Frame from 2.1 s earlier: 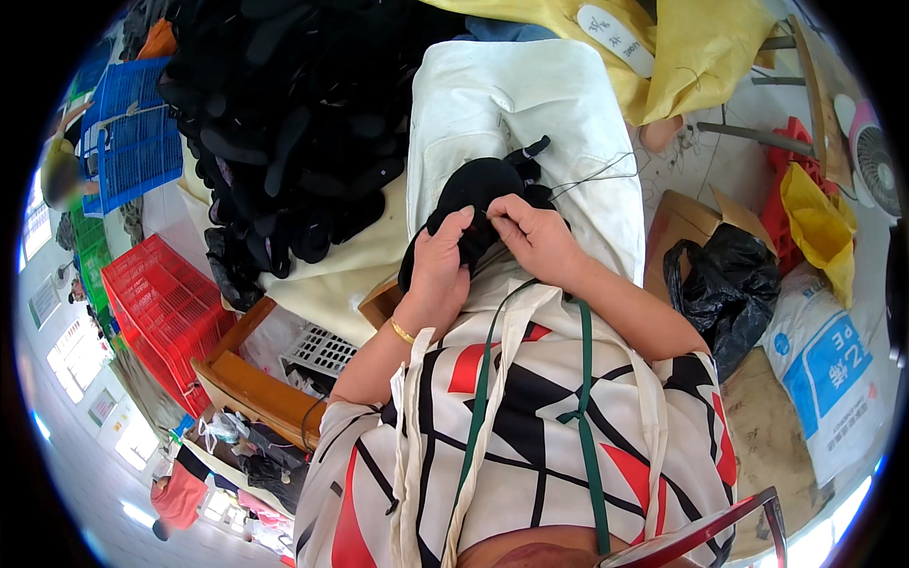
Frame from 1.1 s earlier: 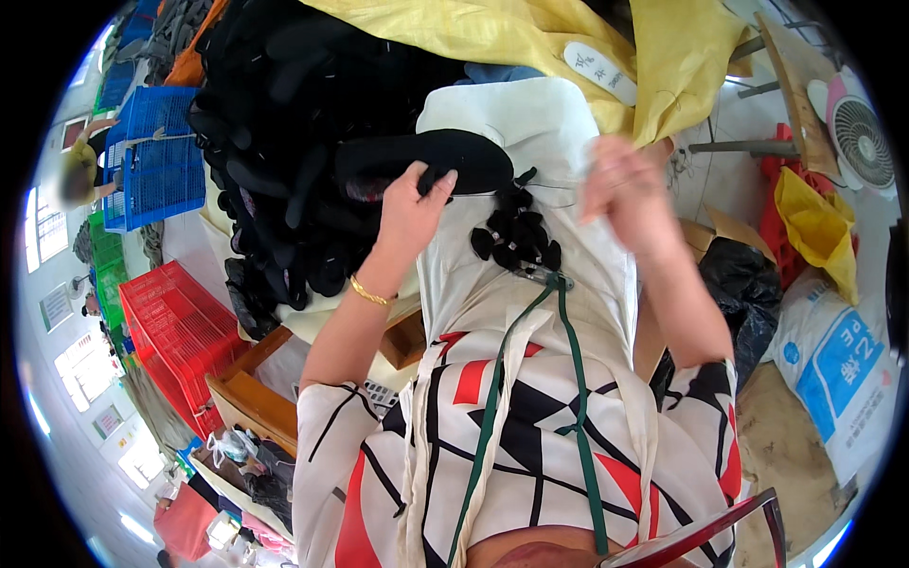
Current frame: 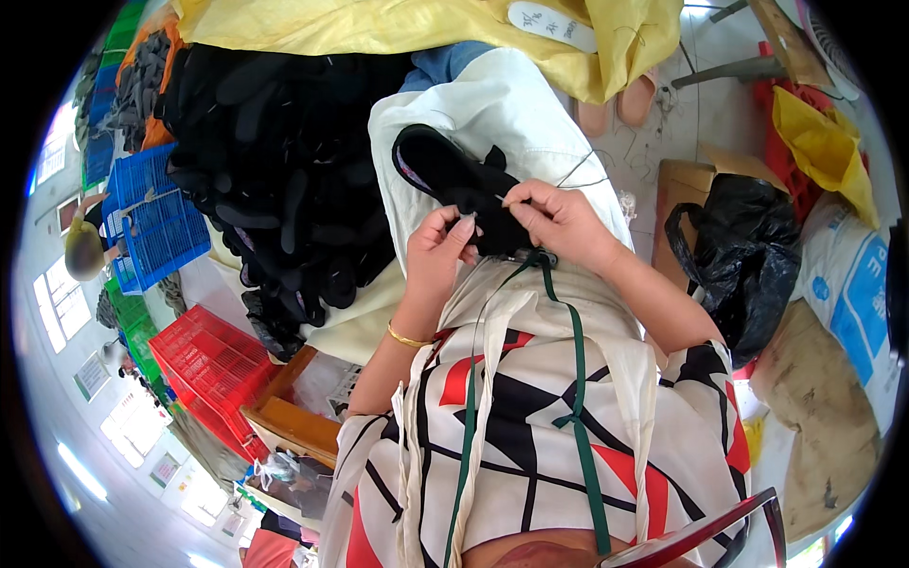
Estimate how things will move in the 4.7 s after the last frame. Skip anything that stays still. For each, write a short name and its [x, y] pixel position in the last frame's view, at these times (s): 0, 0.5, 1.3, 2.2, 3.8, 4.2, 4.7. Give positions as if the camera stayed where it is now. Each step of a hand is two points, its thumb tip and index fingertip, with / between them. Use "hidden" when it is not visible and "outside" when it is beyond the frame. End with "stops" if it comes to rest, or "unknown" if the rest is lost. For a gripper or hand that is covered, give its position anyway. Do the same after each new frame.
needle with black thread: [501, 200] [487, 219] [486, 219] [511, 219] [488, 209] [479, 210] [815, 124]
small black bow with silver bead: [467, 220] [478, 220] [478, 220] [501, 219] hidden hidden [483, 254]
left hand: [468, 219]/[469, 217] [465, 220]/[474, 219] [464, 220]/[473, 217] [497, 224]/[496, 218] [490, 231]/[490, 218] [489, 241]/[489, 226] [468, 262]/[477, 248]
right hand: [515, 211]/[509, 209] [505, 226]/[498, 220] [503, 227]/[497, 220] [514, 220]/[510, 222] [493, 210]/[497, 209] [482, 208]/[488, 220] [848, 138]/[842, 147]

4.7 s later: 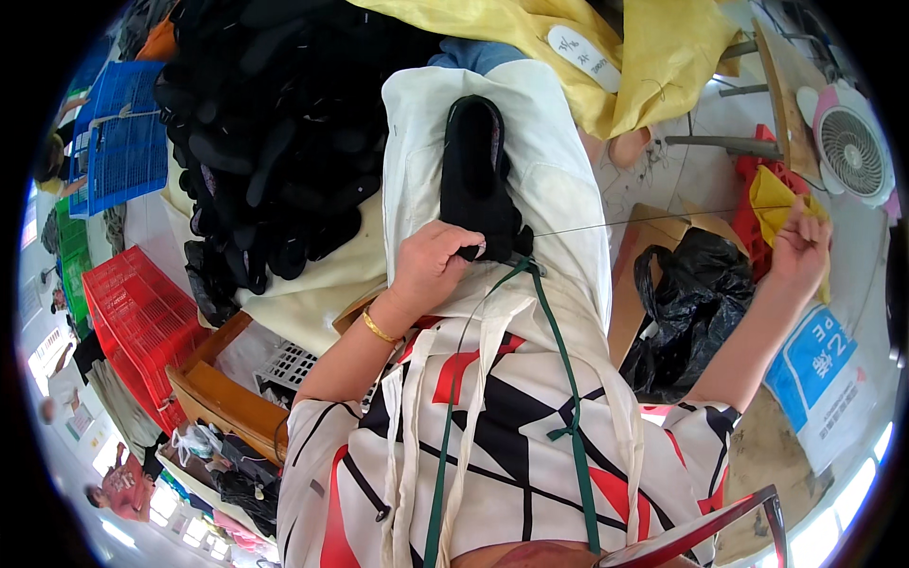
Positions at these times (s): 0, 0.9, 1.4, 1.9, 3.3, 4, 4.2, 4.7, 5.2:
needle with black thread: [798, 203] [499, 211] [491, 222] [488, 222] [544, 129] [499, 210] [487, 235] [486, 234] [476, 232]
right hand: [825, 220]/[817, 226] [527, 205]/[519, 202] [509, 224]/[509, 219] [510, 227]/[500, 221] [565, 107]/[553, 127] [520, 207]/[514, 203] [507, 239]/[499, 232] [507, 241]/[501, 234] [499, 254]/[501, 244]

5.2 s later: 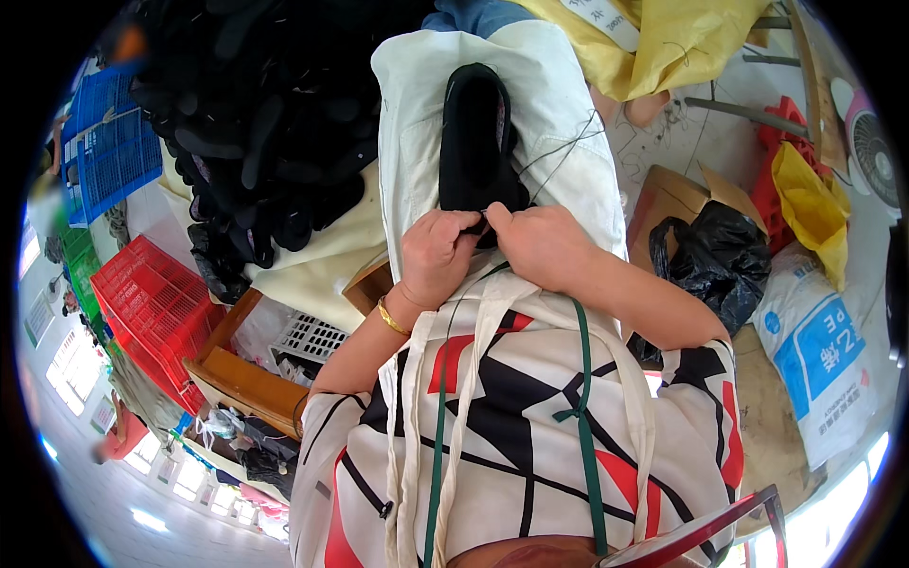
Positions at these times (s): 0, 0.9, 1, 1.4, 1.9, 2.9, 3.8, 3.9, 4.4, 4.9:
black cloth shoe: [477, 146] [473, 138] [470, 136] [465, 149] [479, 151] [474, 151] [474, 153] [478, 156] [444, 178] [467, 167]
needle with black thread: [483, 213] [470, 202] [465, 200] [481, 124] [489, 124] [502, 125] [630, 146] [648, 158] [643, 172] [508, 109]
small black bow with silver bead: [479, 224] [484, 219] [485, 218] [487, 216] [489, 219] [485, 201] [482, 174] [481, 174] [413, 159] [420, 127]
left hand: [468, 230]/[474, 220] [471, 235]/[484, 218] [471, 234]/[484, 220] [466, 232]/[476, 216] [465, 233]/[476, 216] [471, 219]/[454, 210] [451, 205]/[452, 190] [442, 205]/[445, 187] [382, 129]/[400, 111] [415, 134]/[402, 137]
right hand: [507, 236]/[510, 226] [483, 202]/[486, 200] [471, 204]/[477, 201] [481, 115]/[482, 139] unknown

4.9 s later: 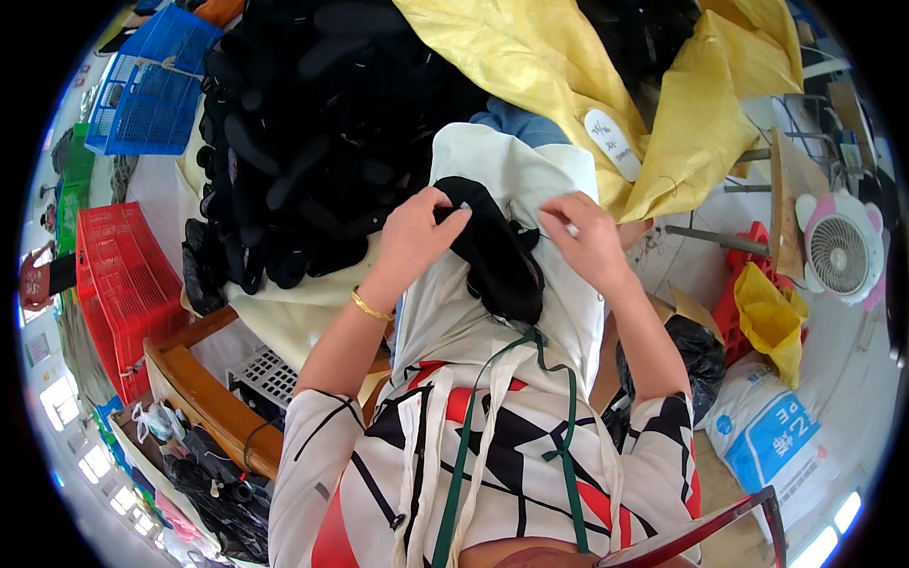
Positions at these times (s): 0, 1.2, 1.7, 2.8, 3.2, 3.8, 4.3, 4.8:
black cloth shoe: [493, 251] [486, 247] [486, 252] [478, 253] [486, 256] stops
needle with black thread: [540, 212] [505, 225] [503, 203] [508, 227] [512, 248] [478, 216] [470, 227] [471, 226]
small black bow with silver bead: [464, 207] [474, 222] [466, 222] hidden hidden [458, 226] stops
left hand: [460, 212]/[446, 211] [472, 232]/[458, 232] [469, 228]/[447, 234] [463, 203]/[440, 219] [460, 204]/[440, 220] [452, 221]/[448, 222] [456, 219]/[452, 223] [459, 214]/[454, 226]
right hand: [545, 220]/[548, 208] [506, 240]/[524, 235] [540, 184]/[537, 212] [532, 232]/[522, 256] [540, 254]/[529, 264] [493, 231]/[492, 226] [486, 236]/[485, 235] [481, 233]/[482, 232]

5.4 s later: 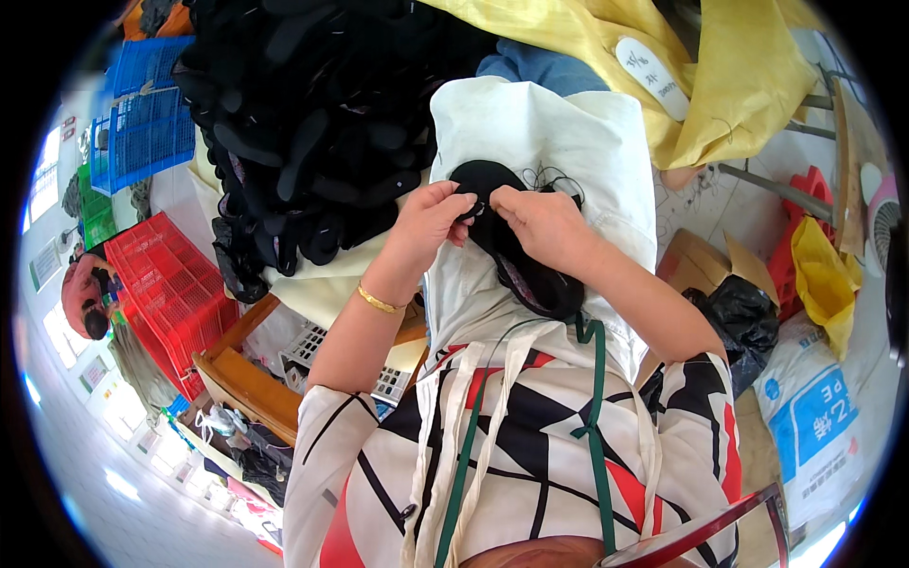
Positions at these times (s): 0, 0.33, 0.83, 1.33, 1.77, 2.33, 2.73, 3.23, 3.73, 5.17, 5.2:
black cloth shoe: [510, 248] [505, 249] [524, 262] [523, 240] [522, 241] [515, 258] [498, 237] [493, 307] [504, 330] [504, 312] [503, 312]
needle with black thread: [487, 204] [489, 201] [463, 186] [781, 188] [564, 152] [514, 121] [568, 183] [571, 305] [586, 345] [532, 275] [530, 274]
left hand: [472, 194]/[473, 205] [469, 193]/[472, 203] [475, 194]/[478, 203] [478, 193]/[477, 205] [471, 198]/[469, 184] [488, 210]/[468, 185] [482, 195]/[500, 174] [510, 264]/[533, 248] [554, 287]/[531, 295] [520, 270]/[512, 271] [520, 270]/[512, 271]
right hand: [505, 211]/[503, 208] [502, 209]/[503, 198] [478, 175]/[481, 177] [795, 178]/[798, 187] [595, 180]/[582, 158] [517, 116]/[506, 143] [599, 180]/[596, 215] [589, 294]/[579, 318] [593, 342]/[605, 345] [554, 274]/[555, 274] [553, 274]/[554, 273]

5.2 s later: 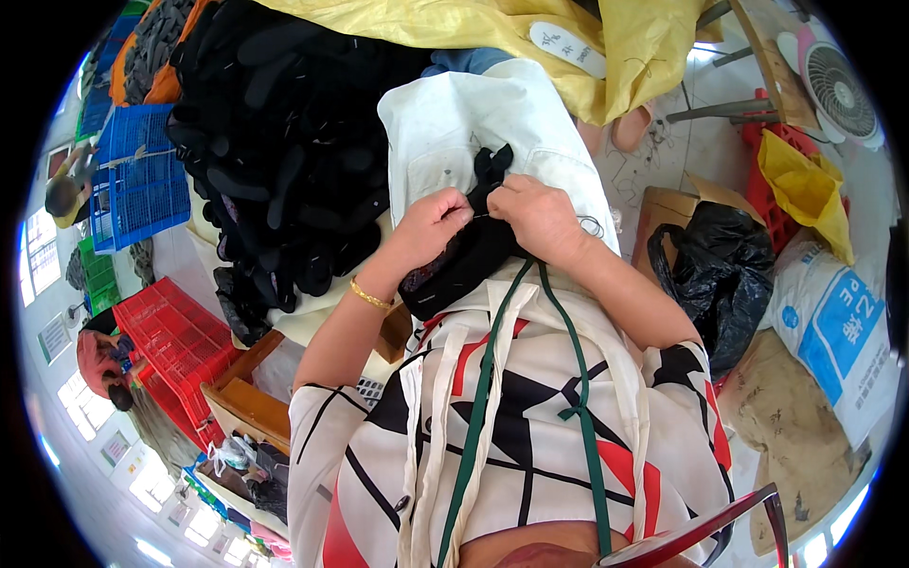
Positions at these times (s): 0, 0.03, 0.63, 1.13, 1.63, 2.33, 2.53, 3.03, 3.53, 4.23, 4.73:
black cloth shoe: [467, 260] [466, 260] [471, 248] [474, 248] [477, 246] [478, 248] [487, 248] [487, 255] [476, 260] [482, 245] [475, 246]
needle with black thread: [481, 216] [480, 216] [615, 176] [720, 216] [735, 218] [554, 200] [539, 216] [499, 215] [485, 213] [733, 193] [777, 182]
left hand: [472, 216]/[466, 221] [471, 216]/[466, 221] [464, 210]/[466, 215] [468, 215]/[460, 219] [482, 210]/[456, 217] [479, 200]/[472, 187] [489, 221]/[476, 228] [484, 218]/[483, 227] [478, 213]/[482, 216] [482, 215]/[477, 214] [479, 202]/[473, 205]
right hand: [502, 211]/[502, 209] [502, 212]/[501, 209] [631, 167]/[631, 169] [742, 221]/[737, 223] [755, 216]/[751, 222] [564, 211]/[559, 198] [548, 223]/[553, 218] [519, 223]/[518, 215] [503, 216]/[498, 212] [759, 195]/[753, 202] [803, 187]/[799, 196]

